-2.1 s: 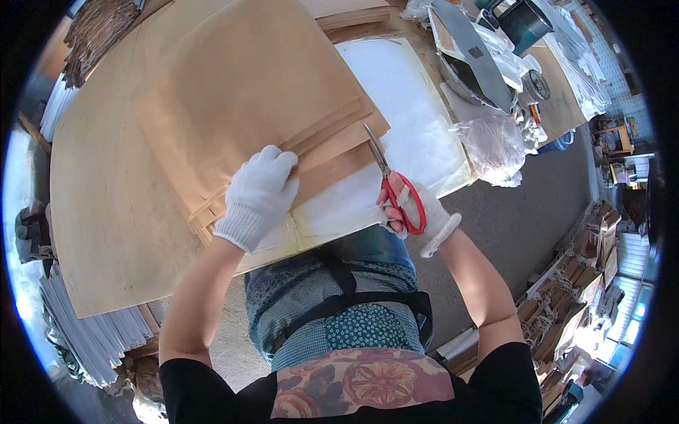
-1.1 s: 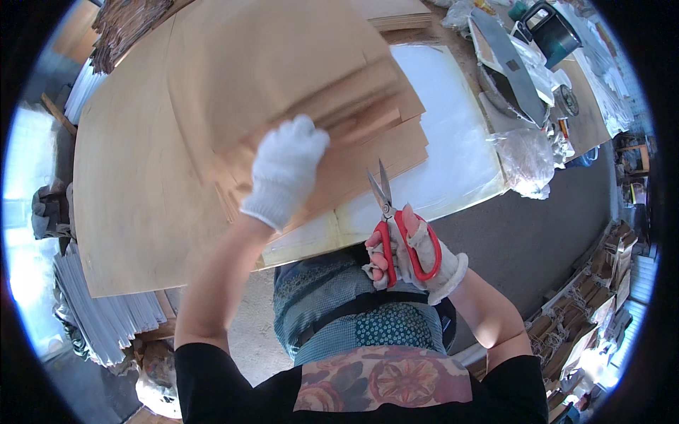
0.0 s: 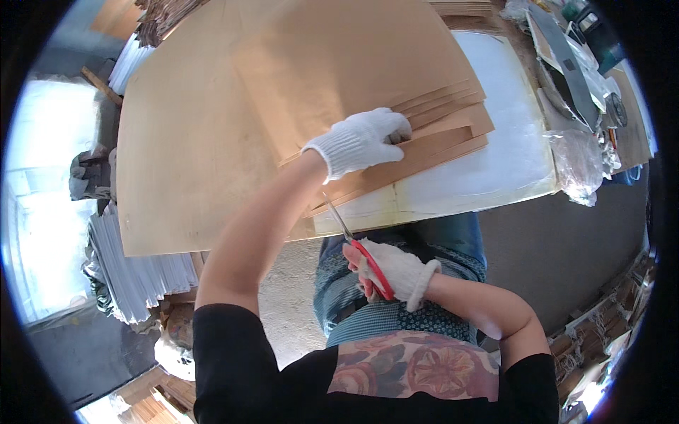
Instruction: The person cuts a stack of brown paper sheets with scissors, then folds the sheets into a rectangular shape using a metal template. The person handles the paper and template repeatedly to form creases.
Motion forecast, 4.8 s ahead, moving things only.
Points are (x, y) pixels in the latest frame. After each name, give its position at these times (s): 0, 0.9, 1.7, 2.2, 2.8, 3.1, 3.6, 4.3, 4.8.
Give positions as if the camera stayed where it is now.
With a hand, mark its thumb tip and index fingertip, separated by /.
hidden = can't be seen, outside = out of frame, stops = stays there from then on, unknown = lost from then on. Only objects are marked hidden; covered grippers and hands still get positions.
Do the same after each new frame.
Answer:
red-handled scissors: (355, 246) (437, 165) (448, 189) (441, 175) (438, 190) (477, 157) (345, 226) (436, 182) (441, 177)
stack of brown paper sheets: (355, 90) (351, 60) (357, 71) (362, 71) (360, 68) (366, 66) (349, 70) (357, 66) (358, 71)
left hand: (399, 155)/(401, 135) (373, 188)/(375, 173) (387, 156)/(389, 132) (395, 143)/(383, 115) (390, 135)/(388, 114) (384, 133)/(386, 117) (378, 135)/(384, 114) (375, 131)/(380, 109) (392, 152)/(391, 120)
right hand: (348, 256)/(355, 270) (413, 153)/(411, 168) (441, 199)/(438, 202) (454, 157)/(418, 204) (443, 178)/(422, 215) (472, 148)/(461, 179) (333, 235)/(343, 252) (455, 176)/(413, 210) (469, 156)/(418, 203)

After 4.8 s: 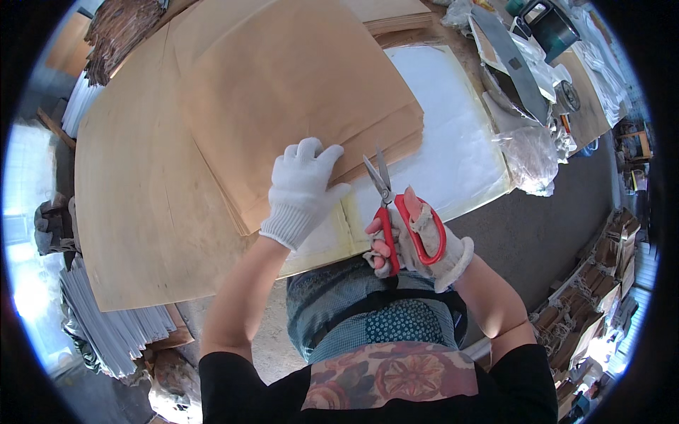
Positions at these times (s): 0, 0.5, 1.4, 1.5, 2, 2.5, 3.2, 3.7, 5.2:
red-handled scissors: (392, 210) (392, 208) (367, 230) (327, 257) (302, 269) (386, 217) (481, 130) stops
stack of brown paper sheets: (300, 106) (301, 101) (300, 101) (296, 97) (288, 93) (275, 108) (278, 86) (282, 61) (315, 159)
brown paper bag sheet: hidden hidden hidden hidden hidden hidden (276, 78) (277, 53) (303, 155)
left hand: (341, 184)/(337, 152) (344, 179)/(338, 150) (327, 162)/(329, 147) (331, 162)/(334, 146) (325, 164)/(321, 149) unknown
right hand: (418, 181)/(373, 233) (406, 182)/(372, 233) (369, 225)/(358, 250) (316, 265)/(323, 280) (298, 268)/(306, 281) (395, 227)/(404, 210) (391, 98)/(407, 75) (375, 97)/(395, 76) (460, 221)/(457, 198)

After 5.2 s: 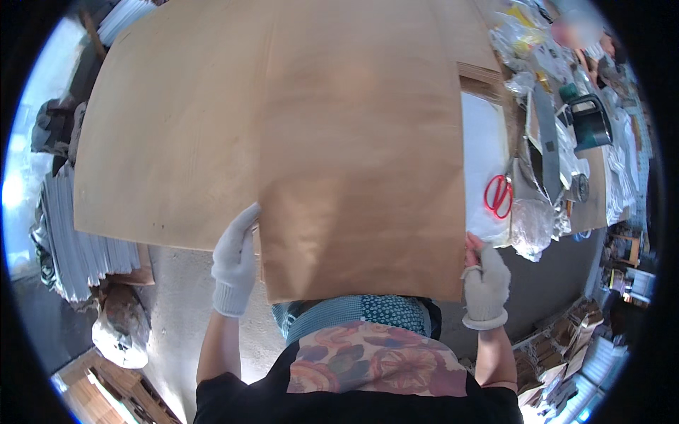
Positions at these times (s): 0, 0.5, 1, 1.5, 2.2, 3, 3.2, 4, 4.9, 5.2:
stack of brown paper sheets: (361, 159) (366, 264) stops
brown paper bag sheet: (361, 154) (363, 148) (366, 134) (367, 139) (355, 116) (348, 146) (362, 155) (360, 146) (359, 179) (367, 175)
left hand: (248, 233)/(254, 209) (269, 239)/(270, 229) (278, 183)/(270, 199) (339, 189)/(321, 168) (351, 207)/(348, 161) (358, 296)/(348, 287) (373, 264)/(371, 250) (426, 225)/(426, 228) (390, 157)/(372, 152) (390, 152)/(374, 142)
right hand: (464, 255)/(468, 236) (472, 214)/(469, 211) (456, 173)/(461, 170) (455, 176)/(469, 161) (444, 171)/(459, 150) (424, 207)/(426, 197) (464, 184)/(458, 175) (436, 230)/(439, 201) (394, 259)/(397, 224) (402, 227)/(414, 185)

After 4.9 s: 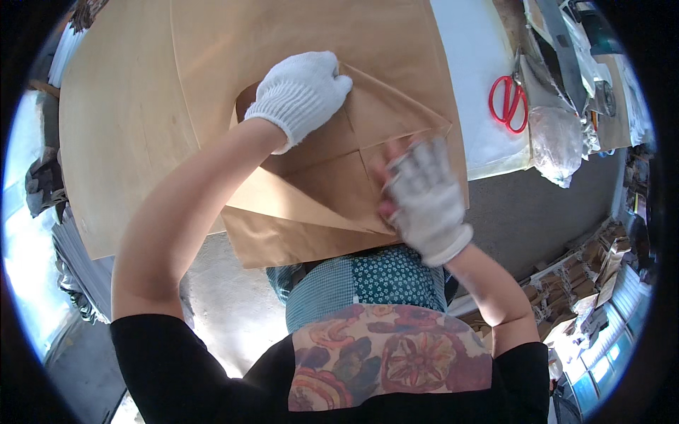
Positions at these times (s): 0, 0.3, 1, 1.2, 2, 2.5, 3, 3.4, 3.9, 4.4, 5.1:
flat metal template: (562, 48) (562, 48) (562, 48) (562, 48) (562, 48) (558, 39) (391, 132) (331, 160) (324, 160) (328, 158) (411, 137)
brown paper bag sheet: (334, 111) (342, 105) (327, 111) (330, 113) (328, 74) (334, 66) (334, 66) (334, 66) (327, 97) (324, 101) (322, 100)
left hand: (345, 77)/(324, 78) (333, 71)/(314, 65) (267, 161)/(234, 127) (287, 154)/(253, 115) (313, 142)/(275, 92) (303, 167)/(271, 118) (270, 211)/(243, 177) (258, 214)/(250, 201) (289, 228)/(279, 211) (301, 215)/(290, 208) (281, 161)/(289, 140)
right hand: (385, 203)/(377, 159) (385, 162)/(386, 105) (345, 227)/(325, 213) (353, 251)/(335, 244) (364, 117)/(364, 73) (567, 89)/(577, 106) (514, 113)/(511, 96) (450, 118)/(450, 105) (420, 100)/(405, 84) (427, 172)/(419, 136) (415, 152)/(394, 99)

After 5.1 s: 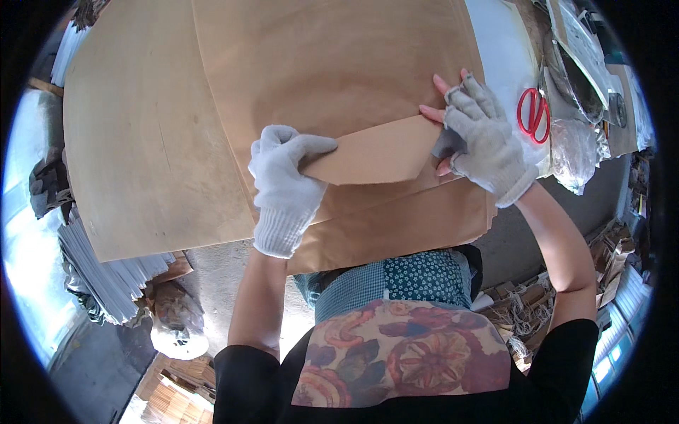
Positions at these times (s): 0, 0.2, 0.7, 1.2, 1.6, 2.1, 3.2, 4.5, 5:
flat metal template: (446, 144) (446, 144) (446, 144) (365, 166) (377, 119) (383, 22) stops
brown paper bag sheet: (350, 101) (349, 100) (348, 80) (349, 82) (325, 48) (142, 152) stops
brown paper bag sheet: hidden hidden hidden hidden hidden (333, 68) (345, 73) (338, 51) (330, 89)
left hand: (317, 165)/(326, 143) (326, 180)/(341, 158) (343, 160)/(332, 132) (261, 199)/(243, 174) (250, 166)/(263, 175) (116, 227)/(123, 231) (253, 169)/(251, 185) (305, 112)/(299, 73) (339, 220)/(344, 196)
right hand: (447, 159)/(432, 106) (447, 157)/(432, 120) (368, 145)/(356, 113) (466, 129)/(458, 96) (474, 105)/(479, 82) (492, 161)/(495, 111) (511, 92)/(506, 96) (451, 92)/(451, 73) (432, 175)/(437, 160)

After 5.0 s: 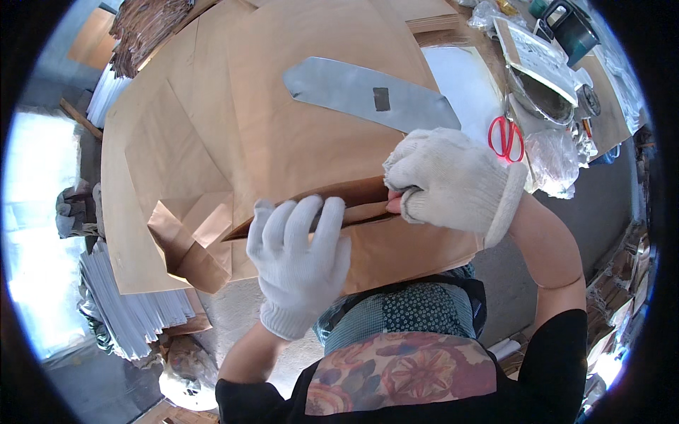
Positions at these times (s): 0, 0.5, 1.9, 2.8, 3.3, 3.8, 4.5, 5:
flat metal template: (369, 96) (369, 96) (369, 96) (369, 96) (374, 93) (374, 207) (364, 211) (360, 211)
brown paper bag sheet: (334, 148) (364, 157) (351, 175) (356, 175) (356, 148) (356, 148) (358, 164) (358, 166)
left hand: (339, 236)/(340, 211) (408, 217)/(410, 200) (290, 182)/(299, 159) (345, 183)/(317, 147) (338, 218)/(312, 183) (308, 254)/(295, 230) (323, 266)/(322, 247) (328, 259)/(327, 249)
right hand: (408, 195)/(410, 184) (462, 166)/(453, 154) (403, 213)/(401, 157) (391, 290)/(373, 286) (450, 98)/(457, 90) (462, 168)/(461, 158) (434, 164)/(425, 153) (454, 217)/(437, 194)

